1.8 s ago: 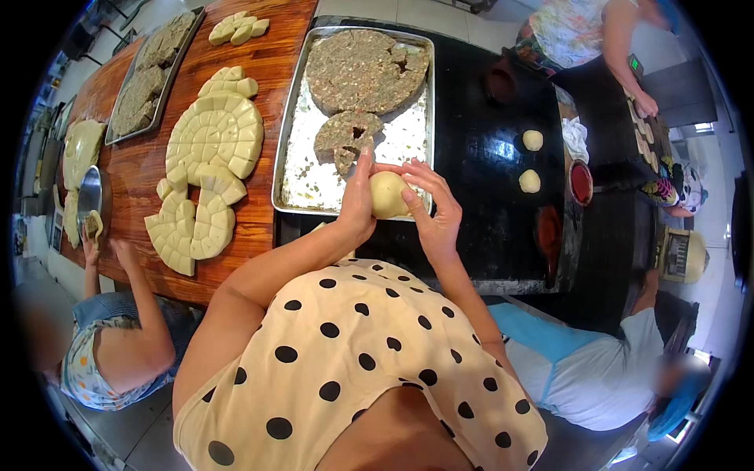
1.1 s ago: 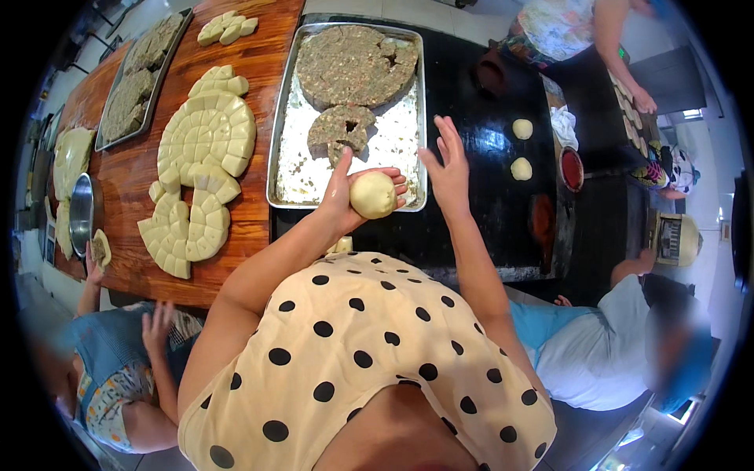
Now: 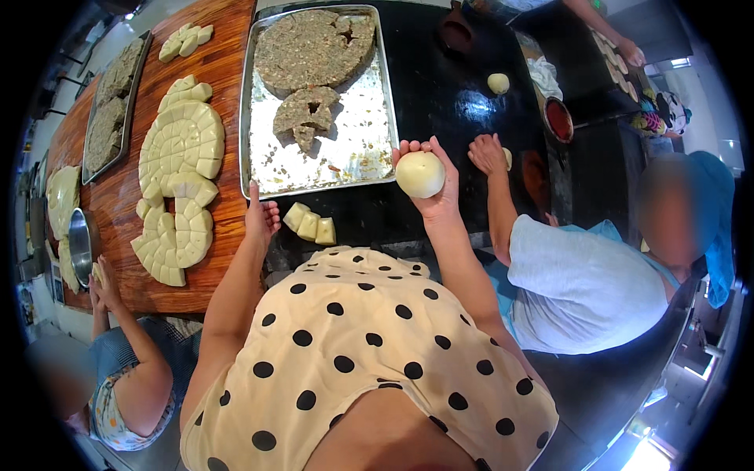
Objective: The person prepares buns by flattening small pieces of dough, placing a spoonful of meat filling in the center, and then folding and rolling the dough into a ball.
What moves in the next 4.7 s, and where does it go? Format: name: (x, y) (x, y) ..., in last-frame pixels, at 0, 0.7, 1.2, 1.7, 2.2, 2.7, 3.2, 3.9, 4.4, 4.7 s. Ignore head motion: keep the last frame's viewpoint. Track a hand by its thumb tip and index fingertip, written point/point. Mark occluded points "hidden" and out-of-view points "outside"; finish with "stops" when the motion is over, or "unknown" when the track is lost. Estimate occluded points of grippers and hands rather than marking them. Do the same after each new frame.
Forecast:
round filled dough bun: (419, 174) (423, 190) (407, 188) (401, 196) (389, 201) (389, 194) (428, 165) (479, 128) stops
pale dough piece: (325, 232) (325, 232) (325, 232) (325, 232) (325, 232) (325, 232) (325, 232) (326, 231) (420, 215) (413, 224)
left hand: (254, 180)/(274, 204) (260, 187)/(277, 192) (288, 201)/(289, 199) (377, 202)/(380, 194) (379, 198)/(380, 192) (321, 149)/(319, 148) (265, 188)/(267, 187) (295, 232)/(279, 219) (295, 223)/(286, 210) (296, 223)/(292, 212)
right hand: (440, 141)/(434, 152) (425, 151)/(421, 163) (412, 152)/(404, 168) (409, 163)/(396, 172) (401, 174)/(389, 179) (403, 168)/(394, 169) (504, 100)/(510, 96) (326, 248)/(325, 219) (424, 200)/(439, 209) (419, 192)/(439, 182)

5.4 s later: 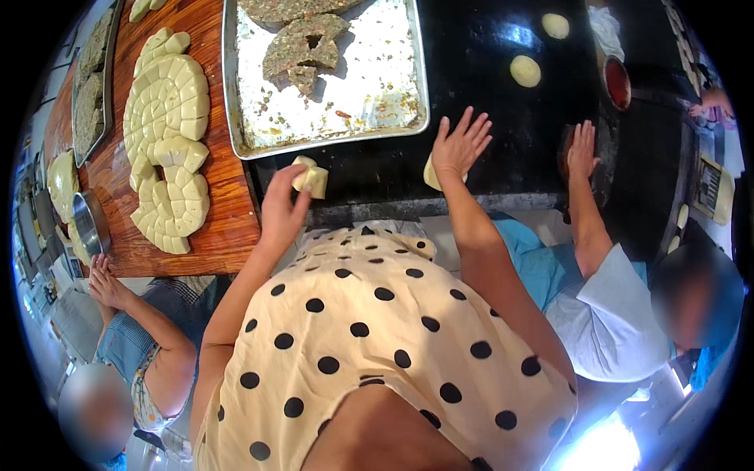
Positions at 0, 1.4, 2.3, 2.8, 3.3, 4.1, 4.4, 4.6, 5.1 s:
pale dough piece: (435, 173) (434, 166) (322, 175) (297, 189) (226, 161) (248, 143) (263, 144) (286, 134) (319, 144)
pale dough piece: (302, 168) (276, 186) (267, 188) (267, 188) (267, 188) (267, 188) (267, 188) hidden hidden
chunk of brown filling: (303, 79) (303, 79) (303, 79) (303, 79) (301, 86) (256, 109) (260, 135) (277, 126) (323, 141)
left hand: (310, 187)/(306, 167) (315, 191)/(314, 176) (292, 198)/(301, 191) (287, 159)/(316, 156) (225, 152)/(240, 143) (236, 128)/(258, 118) (249, 111)/(276, 100) (261, 103)/(289, 91) (298, 98)/(329, 81)
right hand: (445, 121)/(471, 110) (438, 165)/(447, 162) (340, 171)/(336, 163) (348, 126)/(352, 113) (301, 95)/(326, 84) (274, 126)/(282, 79) (274, 153)/(269, 99) (334, 101)/(331, 68) (357, 88)/(336, 75)

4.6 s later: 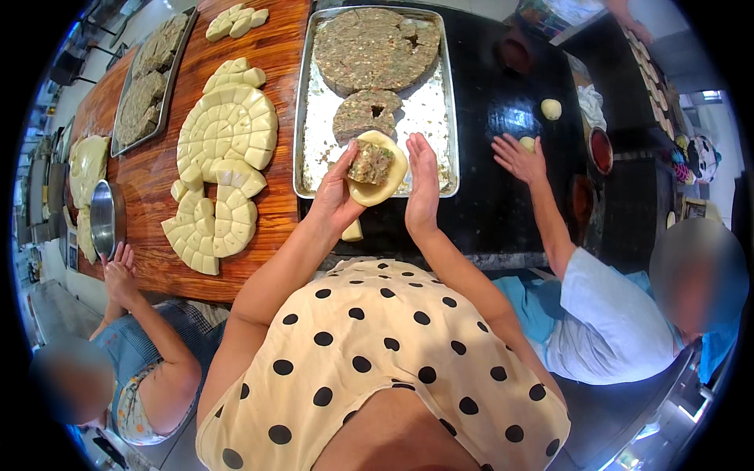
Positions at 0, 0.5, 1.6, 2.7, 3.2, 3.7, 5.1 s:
pale dough piece: (377, 171) (407, 174) (415, 169) (428, 167) (395, 162) (416, 162) (438, 183)
chunk of brown filling: (370, 164) (415, 177) (422, 167) (430, 171) (393, 163) (421, 164) (446, 190)
left hand: (352, 146)/(371, 143) (394, 146)/(409, 141) (370, 131)/(405, 147) (386, 119)/(417, 125) (367, 124)/(397, 130) (395, 117)/(413, 130) (430, 139)/(435, 129)
right hand: (414, 155)/(406, 133) (434, 148)/(418, 137) (431, 137)/(419, 130) (454, 139)/(434, 126) (424, 143)/(422, 114) (439, 141)/(422, 129) (405, 202)/(468, 143)

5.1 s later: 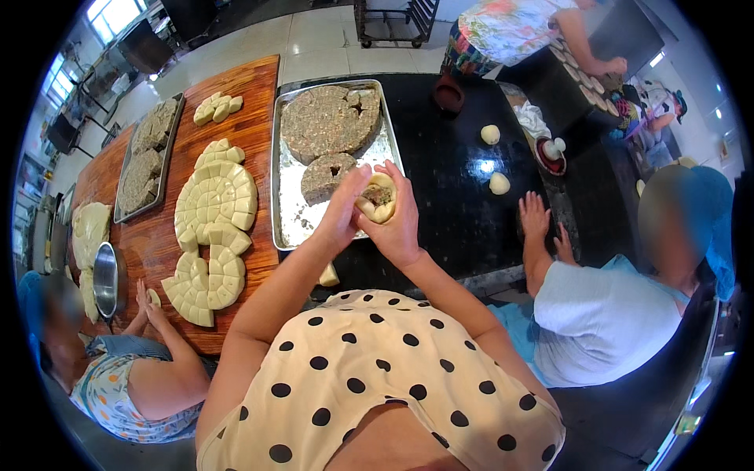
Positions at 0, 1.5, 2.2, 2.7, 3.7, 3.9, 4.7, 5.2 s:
pale dough piece: (377, 198) (381, 215) (374, 217) (385, 216) (379, 198) (372, 198) (369, 211) (362, 216)
left hand: (361, 162)/(371, 160) (346, 160)/(382, 158) (350, 172)/(393, 180) (364, 176)/(399, 182) (344, 161)/(386, 174) (339, 160)/(379, 174) (345, 160)/(388, 179) (359, 180)/(376, 186)
right hand: (353, 218)/(390, 158) (361, 221)/(373, 187) (380, 206)/(378, 200) (386, 200)/(394, 185) (385, 198)/(391, 174) (375, 199)/(379, 190) (367, 187)/(364, 168) (378, 193)/(376, 177)

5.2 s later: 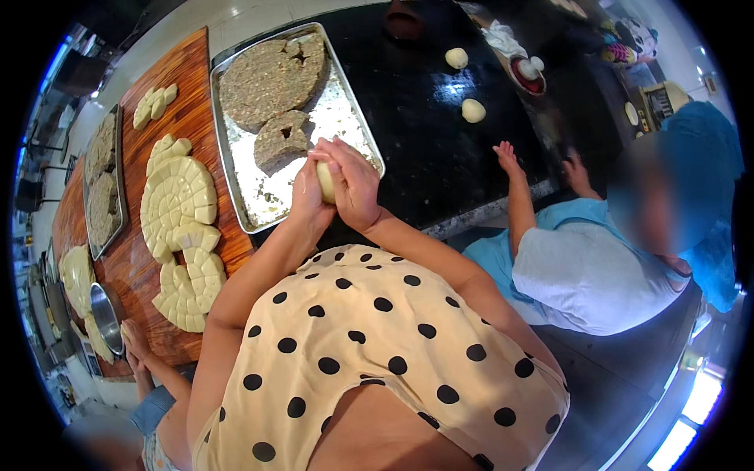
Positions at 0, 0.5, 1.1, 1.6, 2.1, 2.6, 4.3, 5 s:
pale dough piece: (326, 181) (346, 185) (448, 100) stops
pale dough piece: (305, 247) (305, 247) (305, 247) (304, 246) (402, 214) (418, 212) (422, 200) (321, 208)
left hand: (311, 147)/(332, 148) (326, 152)/(361, 169) (276, 249)/(279, 249) (288, 251)/(285, 249) (290, 251)/(284, 245) (294, 244)/(292, 240) (313, 226)/(317, 223) (298, 200)/(323, 196)
right hand: (331, 163)/(325, 145) (374, 150)/(363, 157) (448, 121)/(449, 114) (316, 257)/(298, 233) (399, 221)/(413, 203) (414, 181)/(433, 167) (439, 190)/(446, 186) (346, 181)/(352, 166)

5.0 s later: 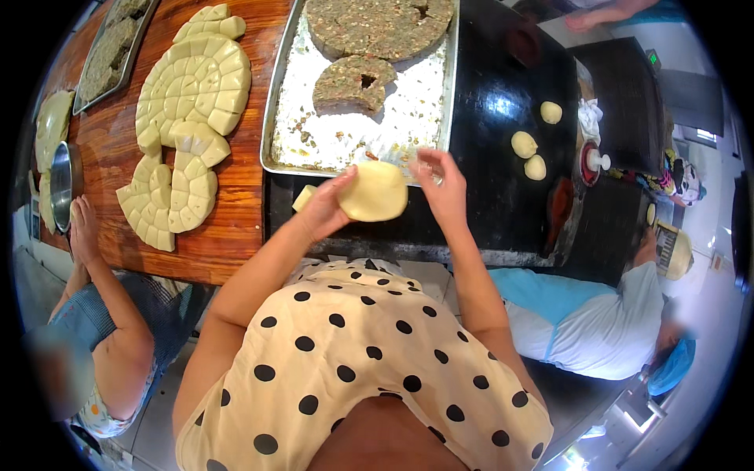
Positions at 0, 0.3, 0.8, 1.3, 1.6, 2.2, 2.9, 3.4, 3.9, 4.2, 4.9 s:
pale dough piece: (372, 191) (296, 190) (307, 185) (310, 170) (352, 157) (383, 220) (376, 185) (379, 163) (383, 138) (381, 146) (420, 150)
chunk of brown filling: (375, 99) (371, 97) (371, 103) (374, 133) (357, 156) (386, 224) (381, 191) (388, 173) (396, 151) (383, 158) (435, 163)
left hand: (351, 169)/(375, 175) (284, 180)/(294, 176) (300, 179)/(307, 174) (300, 150)/(310, 151) (329, 131)/(357, 136) (381, 202)/(386, 196) (372, 159)/(382, 157) (356, 119)/(365, 130) (385, 112)/(398, 115) (361, 106)/(387, 115) (392, 98)/(423, 106)
right hand: (408, 173)/(419, 160) (354, 112)/(398, 84) (360, 115)/(381, 94) (366, 138)/(378, 123) (351, 169)/(366, 130) (415, 196)/(391, 184) (391, 170)/(387, 153) (378, 154)/(377, 143) (426, 132)/(414, 116) (417, 148)/(414, 108) (480, 140)/(449, 116)

